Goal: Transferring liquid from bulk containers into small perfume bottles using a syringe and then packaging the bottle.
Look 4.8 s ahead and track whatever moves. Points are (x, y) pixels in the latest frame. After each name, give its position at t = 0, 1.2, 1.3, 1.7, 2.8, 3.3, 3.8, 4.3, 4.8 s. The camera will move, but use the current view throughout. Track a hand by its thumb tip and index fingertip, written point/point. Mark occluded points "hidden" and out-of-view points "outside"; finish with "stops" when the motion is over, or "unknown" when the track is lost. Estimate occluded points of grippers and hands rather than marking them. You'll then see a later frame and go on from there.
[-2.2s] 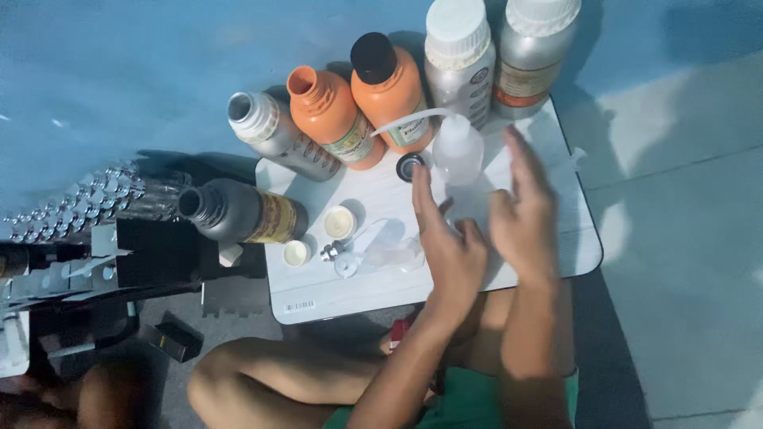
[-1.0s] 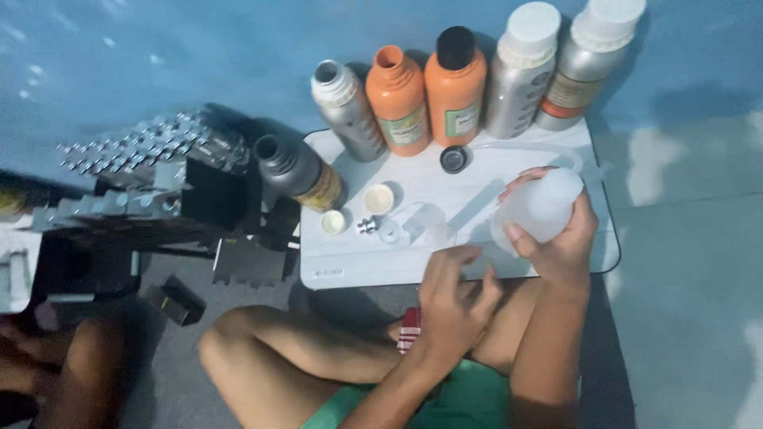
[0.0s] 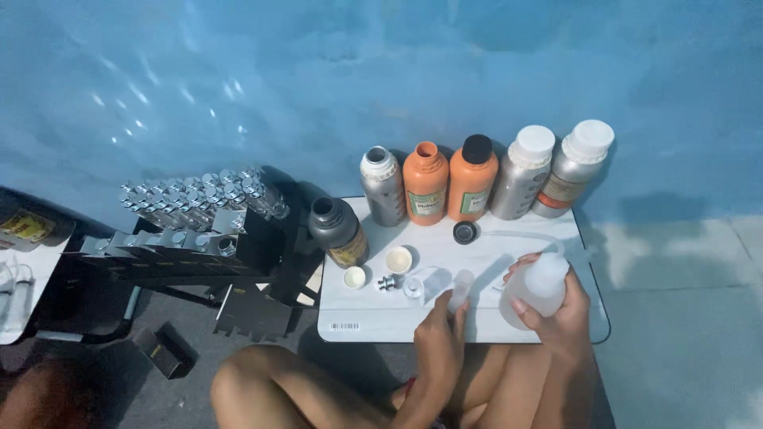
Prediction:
translucent squeeze wash bottle: (536, 290) (517, 300) (501, 306) (498, 328) (535, 338) (530, 356) (524, 359) stops
translucent plastic measuring cylinder: (459, 292) (386, 256) (384, 265) (375, 275) (392, 293) (386, 304) (377, 303) stops
left hand: (463, 306)/(450, 290) (397, 292)/(383, 265) (395, 299)/(382, 268) (385, 310)/(374, 278) (402, 326)/(397, 295) (396, 332)/(390, 299) (388, 333)/(381, 302) stops
right hand: (514, 299)/(528, 263) (475, 313)/(511, 270) (464, 318)/(498, 275) (462, 335)/(500, 291) (495, 346)/(530, 308) (489, 360)/(527, 321) (481, 370)/(520, 328) stops

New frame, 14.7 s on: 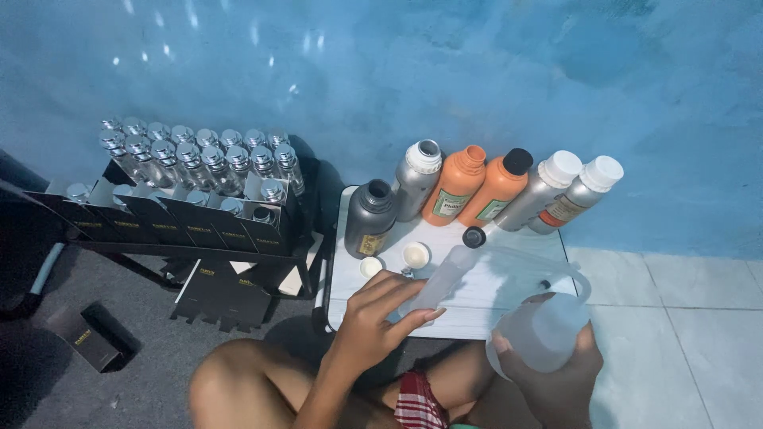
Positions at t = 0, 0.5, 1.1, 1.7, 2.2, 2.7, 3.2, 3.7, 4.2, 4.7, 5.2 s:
translucent squeeze wash bottle: (541, 335) (541, 335) (539, 334) (538, 336) (533, 336) (526, 335) (525, 335) (522, 334) (515, 327) (485, 244) (478, 242)
translucent plastic measuring cylinder: (442, 281) (442, 281) (441, 281) (440, 282) (440, 280) (438, 280) (435, 279) (433, 279) (432, 276) (426, 258) (429, 255)
left hand: (432, 315)/(424, 283) (432, 316)/(422, 283) (430, 315)/(423, 283) (429, 316)/(422, 284) (429, 317)/(421, 283) (428, 314)/(419, 281) (427, 313)/(418, 282) (427, 313)/(417, 280) (425, 309)/(416, 276) (425, 285)/(419, 262) (434, 282)/(424, 262)
right hand: (499, 341)/(539, 303) (498, 342)/(538, 304) (497, 343)/(537, 304) (496, 343)/(537, 304) (491, 343)/(534, 303) (484, 344)/(522, 304) (484, 344)/(520, 306) (482, 344)/(518, 307) (490, 333)/(510, 296) (461, 250)/(488, 234) (460, 264)/(504, 220)

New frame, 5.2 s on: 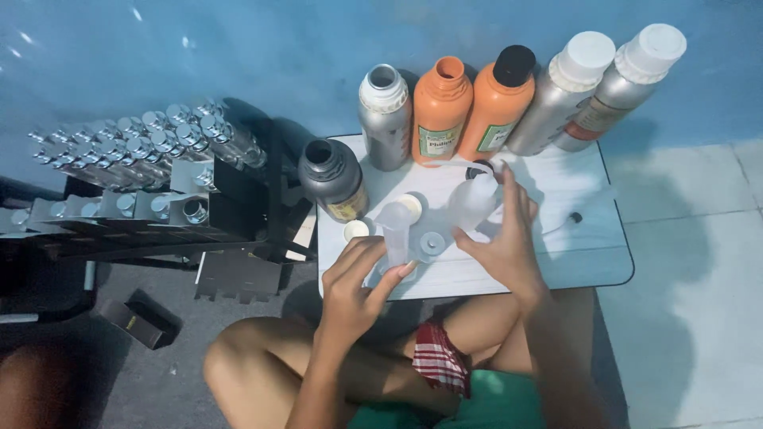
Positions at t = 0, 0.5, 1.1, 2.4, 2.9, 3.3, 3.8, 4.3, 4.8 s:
translucent plastic measuring cylinder: (396, 236) (453, 255) (477, 191) (476, 206) (477, 205) (482, 202) (497, 200) stops
left hand: (406, 268)/(390, 246) (448, 280)/(437, 253) (372, 260)/(367, 261) stops
right hand: (455, 231)/(505, 168) (433, 281)/(428, 239) (463, 225)/(456, 197) (459, 230)/(458, 209) (462, 232)/(459, 208) (465, 230)/(462, 208) (476, 229)/(473, 207) stops

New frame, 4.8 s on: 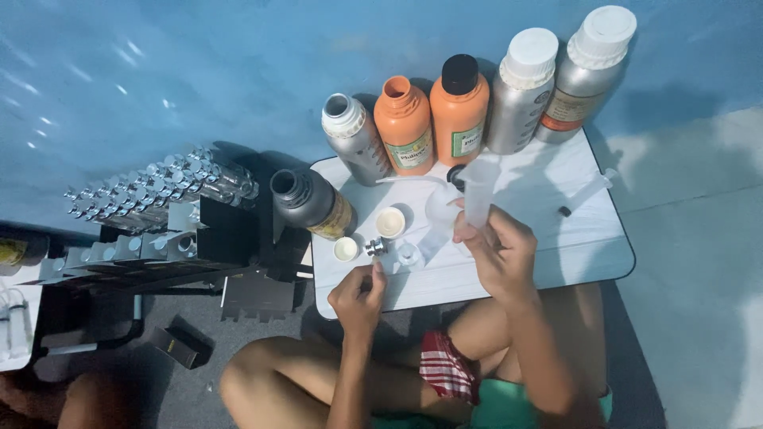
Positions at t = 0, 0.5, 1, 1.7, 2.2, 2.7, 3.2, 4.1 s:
translucent plastic measuring cylinder: (478, 197) (490, 189) (486, 191) (479, 196) (491, 192) (501, 190) (505, 182) (534, 183)
right hand: (461, 226)/(458, 208) (468, 222)/(465, 204) (465, 219)/(467, 202) (465, 227)/(463, 210) (476, 230)/(467, 209) (485, 229)/(470, 208) (490, 222)/(476, 203) (513, 219)/(498, 197)

